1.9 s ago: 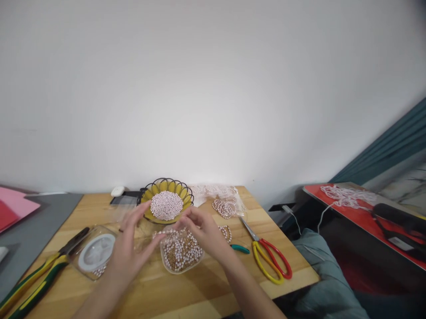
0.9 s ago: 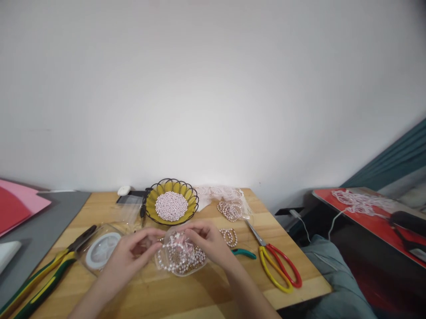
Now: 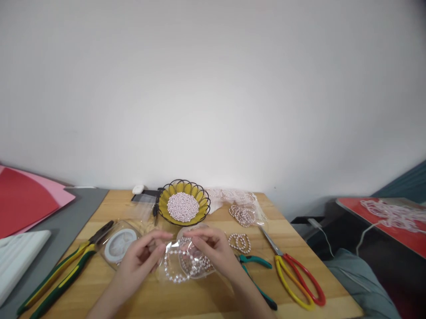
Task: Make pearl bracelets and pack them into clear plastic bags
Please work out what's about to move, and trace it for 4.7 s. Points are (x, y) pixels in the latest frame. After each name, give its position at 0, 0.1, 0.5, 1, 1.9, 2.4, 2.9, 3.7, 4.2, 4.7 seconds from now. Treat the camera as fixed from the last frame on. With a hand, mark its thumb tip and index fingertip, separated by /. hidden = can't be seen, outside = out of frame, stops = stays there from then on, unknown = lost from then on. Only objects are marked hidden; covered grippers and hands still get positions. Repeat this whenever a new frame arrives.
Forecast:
clear plastic bag with pearl bracelet: (177, 261) (178, 265) (180, 277) (182, 272) hidden hidden hidden hidden hidden hidden
clear plastic bag: (141, 208) (141, 208) (141, 208) (141, 208) (143, 207) (148, 208) (156, 233) (183, 231) (197, 224) (196, 233)
left hand: (165, 244)/(169, 239) (164, 247)/(168, 245) (159, 250)/(162, 259) (172, 255)/(177, 254) (147, 214)/(143, 214) (151, 204)/(146, 211) (159, 242)/(158, 250) (173, 237)/(174, 224) (134, 215)/(135, 211) (169, 236)/(177, 228)
right hand: (190, 238)/(182, 236) (190, 240)/(183, 240) (197, 248)/(194, 259) (199, 247)/(197, 263) (234, 186)/(230, 181) unknown

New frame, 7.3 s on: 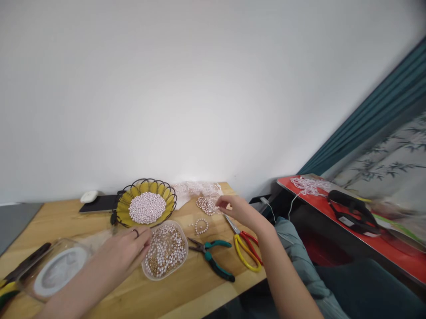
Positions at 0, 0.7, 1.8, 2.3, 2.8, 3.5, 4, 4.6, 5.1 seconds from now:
clear plastic bag: (157, 241) (162, 249) (160, 248) (155, 249) (153, 254) (150, 260) (154, 289) (155, 273) hidden
pink pearl bracelet: (213, 206) (162, 236) (156, 243) (153, 247) (149, 255) (145, 264) (149, 291) (151, 275) hidden
left hand: (148, 241)/(149, 247) (155, 247)/(159, 250) (150, 247)/(154, 252) (140, 246)/(145, 252) (143, 250)/(146, 249) (138, 250)/(147, 249) (133, 271)/(146, 267) (153, 266)/(155, 271) (108, 267)/(119, 260)
right hand: (222, 209)/(216, 210) (166, 225)/(160, 234) (158, 235)/(153, 237) (157, 241)/(152, 240) (154, 245)/(146, 244) (158, 240)/(152, 247) (168, 252)/(164, 258) (160, 263)/(153, 245) (196, 179)/(188, 174)

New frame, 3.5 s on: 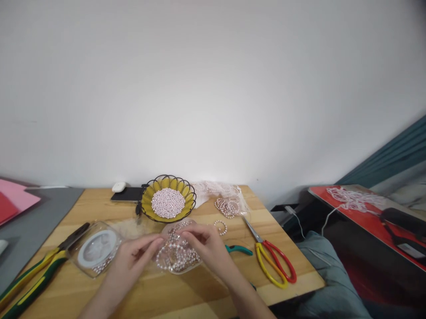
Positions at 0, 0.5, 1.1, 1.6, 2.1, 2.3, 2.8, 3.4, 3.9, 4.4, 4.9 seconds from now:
clear plastic bag: (172, 253) (177, 281) (176, 265) hidden hidden hidden hidden hidden hidden hidden hidden
pink pearl bracelet: (171, 256) (177, 283) (176, 268) hidden hidden hidden hidden hidden hidden hidden hidden
pink pearl bracelet: (220, 228) (220, 228) (220, 228) (220, 228) (220, 228) (220, 229) (221, 227) (223, 215) hidden hidden hidden
clear plastic bag: (129, 229) (129, 229) (129, 229) (129, 229) (129, 229) (129, 229) (124, 242) (114, 226) (109, 267) (141, 258) (125, 252)
left hand: (162, 241)/(169, 241) (158, 260)/(170, 258) (175, 259)/(175, 263) (135, 251)/(143, 247) unknown
right hand: (180, 234)/(174, 240) (191, 248)/(187, 254) (181, 257)/(175, 238) (217, 179)/(209, 173) (221, 223)/(214, 222) (223, 220)/(217, 221) (223, 220)/(220, 218) (225, 207)/(218, 206) (187, 219)/(190, 229) (167, 214)/(168, 221) (155, 242)/(157, 249)

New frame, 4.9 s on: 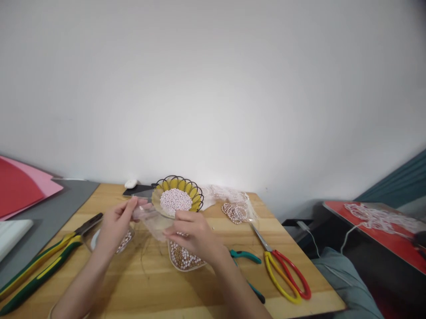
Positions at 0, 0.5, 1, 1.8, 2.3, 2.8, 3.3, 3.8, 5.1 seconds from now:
pink pearl bracelet: hidden (217, 227) (227, 217) hidden hidden hidden hidden hidden hidden
clear plastic bag: (150, 214) (127, 200) (159, 212) (180, 239) (182, 241) (185, 243) (182, 259) (185, 253) (191, 252)
clear plastic bag: (164, 226) (208, 211) (210, 216) (212, 223) (212, 223) (212, 223) (212, 223) (212, 223) hidden
left hand: (144, 198)/(149, 204) (121, 188)/(124, 196) (148, 204)/(151, 210) (165, 232)/(176, 229) (160, 236)/(155, 221) (188, 249)/(180, 223) (174, 240)/(180, 241) (171, 244)/(173, 239) (189, 267)/(187, 270)
right hand: (165, 231)/(167, 238) (208, 205)/(208, 211) (210, 208)/(214, 214) (174, 241)/(181, 254) (185, 240)/(194, 254) (188, 262)/(194, 269) (195, 252)/(204, 269) (184, 254)/(193, 245) (193, 246)/(201, 264)

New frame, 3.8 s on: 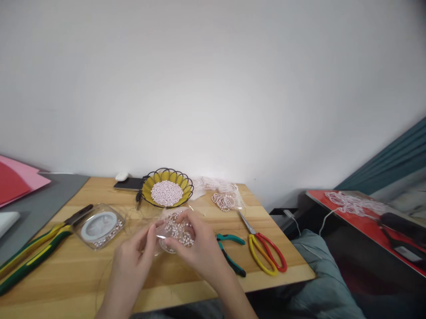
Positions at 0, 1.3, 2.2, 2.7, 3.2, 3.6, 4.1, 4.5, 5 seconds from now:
pink pearl bracelet: hidden hidden (203, 221) (220, 214) (202, 207) (181, 197) (173, 200) (172, 208) (168, 210)
clear plastic bag: (170, 234) (177, 232) (173, 229) (173, 225) (169, 220) (171, 214) (173, 217) (172, 214) (168, 210)
left hand: (158, 227)/(162, 225) (175, 247)/(173, 250) (162, 221)/(162, 227) (161, 220)/(162, 224) (157, 212)/(158, 215) (160, 208)/(161, 211) (164, 213)/(165, 216) (164, 208)/(164, 211) (162, 205)/(161, 209)
right hand: (170, 235)/(179, 227) (179, 228)/(185, 242) (198, 233)/(195, 226) (217, 215)/(211, 215) (200, 212)/(194, 211) (178, 196)/(177, 198) (172, 193)/(169, 194) (169, 197)/(166, 199) (167, 198)/(165, 201)

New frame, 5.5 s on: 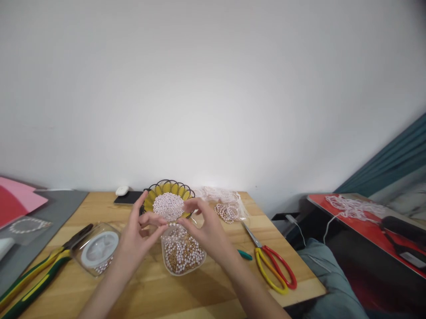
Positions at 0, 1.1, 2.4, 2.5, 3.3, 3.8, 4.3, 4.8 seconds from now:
pink pearl bracelet: (174, 236) (183, 262) hidden hidden hidden hidden hidden hidden
clear plastic bag: (174, 234) (177, 265) hidden hidden hidden hidden hidden hidden
clear plastic bag: hidden hidden (201, 216) (201, 217) (202, 217) (217, 206) (193, 238) (192, 254)
left hand: (166, 222)/(154, 195) (157, 252)/(170, 245) (171, 259)/(179, 258) (170, 260)/(177, 258) (188, 282)/(204, 265) (189, 267)/(197, 257) (185, 237)/(183, 237) (186, 246)/(182, 249)
right hand: (180, 218)/(183, 209) (190, 228)/(190, 237) (200, 224)/(201, 213) (201, 223)/(200, 212) (203, 207)/(205, 206) (222, 196)/(224, 202) (202, 231)/(203, 233) (213, 242)/(203, 258)

